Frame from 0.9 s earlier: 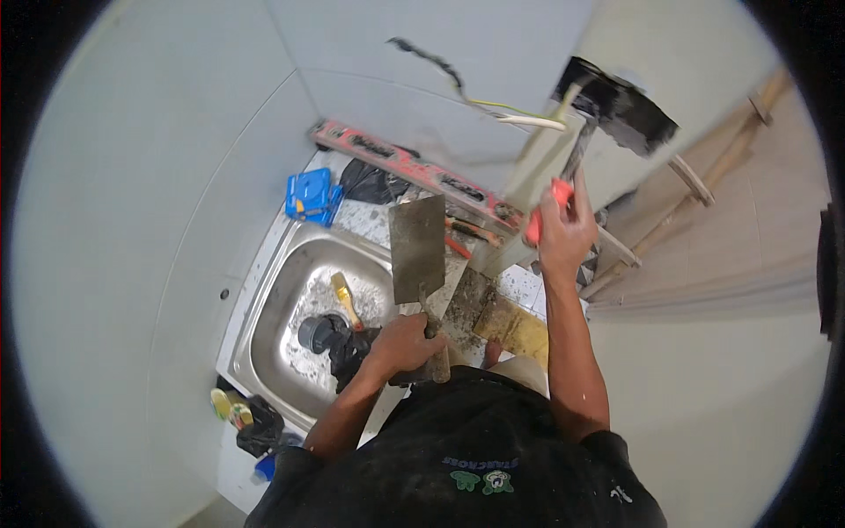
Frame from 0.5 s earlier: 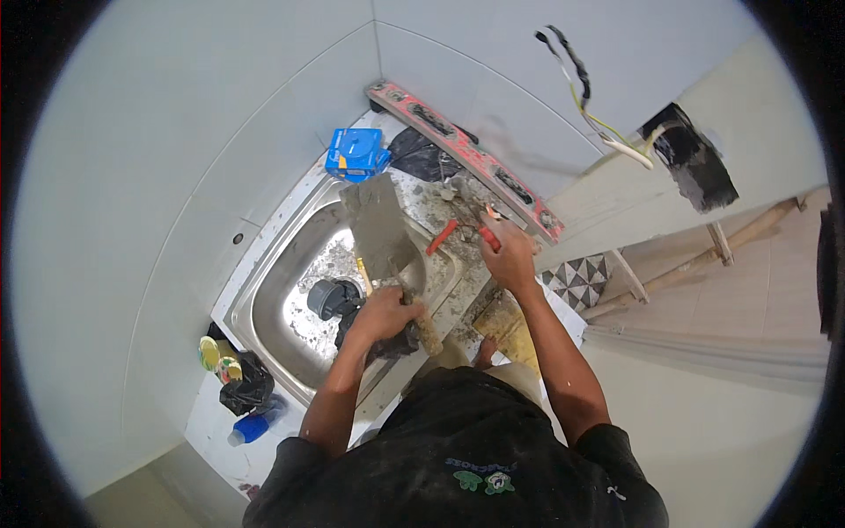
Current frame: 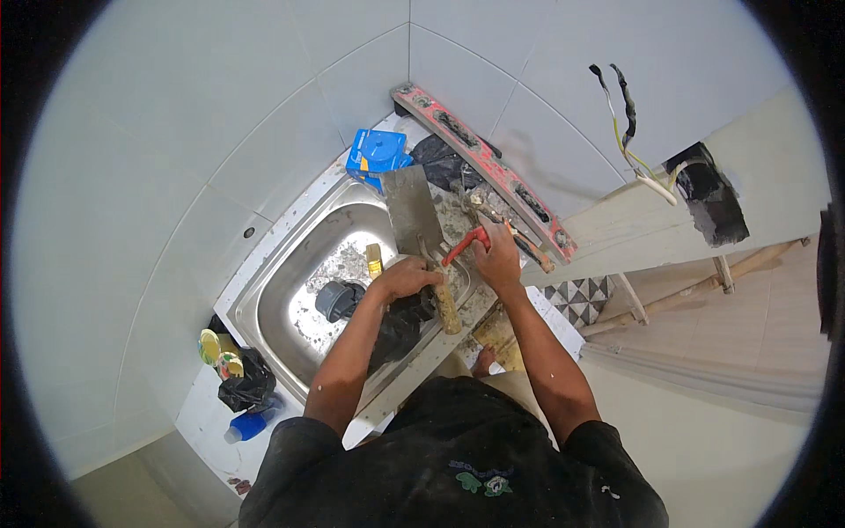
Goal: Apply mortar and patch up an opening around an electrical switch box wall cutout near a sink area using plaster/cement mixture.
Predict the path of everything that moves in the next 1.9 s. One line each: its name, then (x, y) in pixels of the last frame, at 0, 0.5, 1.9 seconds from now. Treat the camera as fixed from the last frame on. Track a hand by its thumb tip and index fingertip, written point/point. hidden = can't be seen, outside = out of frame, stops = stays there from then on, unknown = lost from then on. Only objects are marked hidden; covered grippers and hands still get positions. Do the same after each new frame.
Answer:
rectangular steel trowel with wooden handle: (421, 238) (435, 228) (464, 245)
red-handled putty knife: (481, 230) (473, 242) (524, 256)
small black plastic electrical box: (413, 309) (413, 309) (499, 411)
left hand: (441, 280)/(423, 281) (451, 267)/(435, 270) (484, 412)/(486, 403)
right hand: (479, 242)/(483, 218) (475, 252)/(478, 228) (508, 403)/(493, 389)

